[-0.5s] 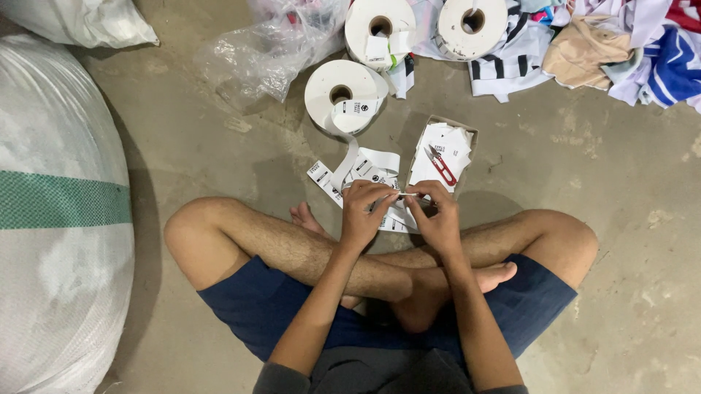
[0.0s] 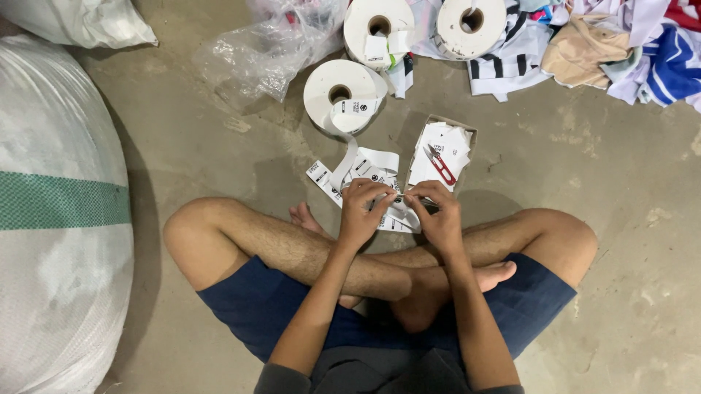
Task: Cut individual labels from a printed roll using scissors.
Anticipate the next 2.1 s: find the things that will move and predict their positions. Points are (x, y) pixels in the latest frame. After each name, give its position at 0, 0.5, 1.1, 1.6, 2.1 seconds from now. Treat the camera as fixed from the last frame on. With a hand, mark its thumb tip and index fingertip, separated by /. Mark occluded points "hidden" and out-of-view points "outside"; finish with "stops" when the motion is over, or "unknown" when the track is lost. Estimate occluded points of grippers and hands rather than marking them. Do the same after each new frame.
white printed label strip: (399, 197) (398, 199) (388, 195) (375, 192) (373, 189)
red thread snips: (440, 165) (440, 165) (440, 165) (437, 164) (424, 197)
left hand: (395, 193)/(397, 191) (394, 194)/(397, 191) (383, 191)/(386, 186) (371, 182)/(377, 182) (368, 182)/(375, 184)
right hand: (405, 197)/(406, 192) (405, 196)/(406, 193) (426, 180)/(425, 179) (436, 171)/(443, 161) (425, 204)/(428, 197)

